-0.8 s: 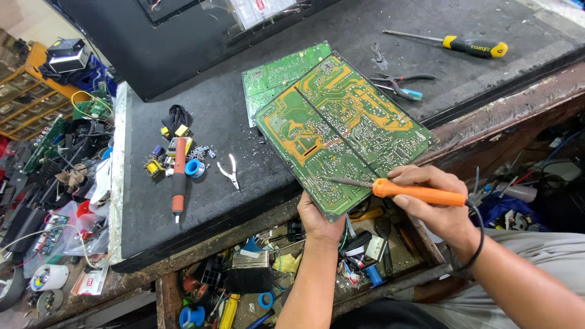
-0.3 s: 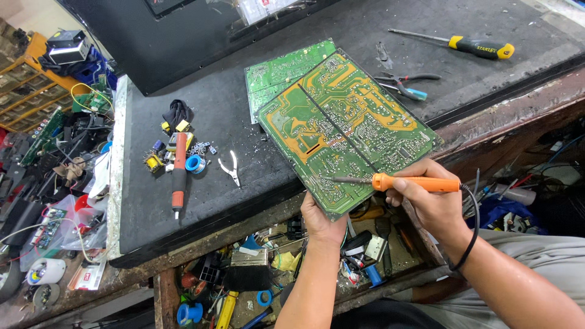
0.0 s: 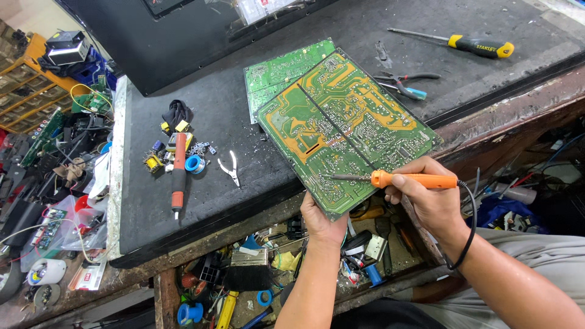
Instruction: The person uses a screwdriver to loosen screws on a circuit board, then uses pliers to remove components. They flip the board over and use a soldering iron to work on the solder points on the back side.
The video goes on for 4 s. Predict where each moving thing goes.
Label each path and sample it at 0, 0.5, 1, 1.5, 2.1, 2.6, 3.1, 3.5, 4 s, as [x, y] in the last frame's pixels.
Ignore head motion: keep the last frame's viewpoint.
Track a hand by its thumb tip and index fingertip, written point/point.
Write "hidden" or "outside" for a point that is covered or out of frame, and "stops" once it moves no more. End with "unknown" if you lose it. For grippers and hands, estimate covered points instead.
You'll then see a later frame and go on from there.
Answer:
green and orange circuit board: [346, 132] [346, 132] [345, 132] [347, 132] [338, 136] [337, 139] [332, 123] stops
orange soldering iron: [395, 180] [391, 176] [388, 175] [389, 175] [396, 143] [388, 115] [381, 99] [446, 52] [451, 62]
left hand: [320, 182]/[326, 170] [322, 182]/[327, 171] [322, 181]/[326, 174] [313, 177]/[326, 167] [239, 175]/[236, 189] [306, 163]/[283, 146] [297, 139]/[279, 124] [297, 138]/[279, 126] [272, 131]/[255, 118]
right hand: [395, 178]/[396, 172] [393, 173]/[395, 171] [388, 171]/[391, 167] [388, 172]/[391, 168] [391, 164]/[385, 147] [394, 127]/[384, 110] [376, 115]/[368, 94] [444, 65]/[441, 52] [390, 111]/[382, 95]

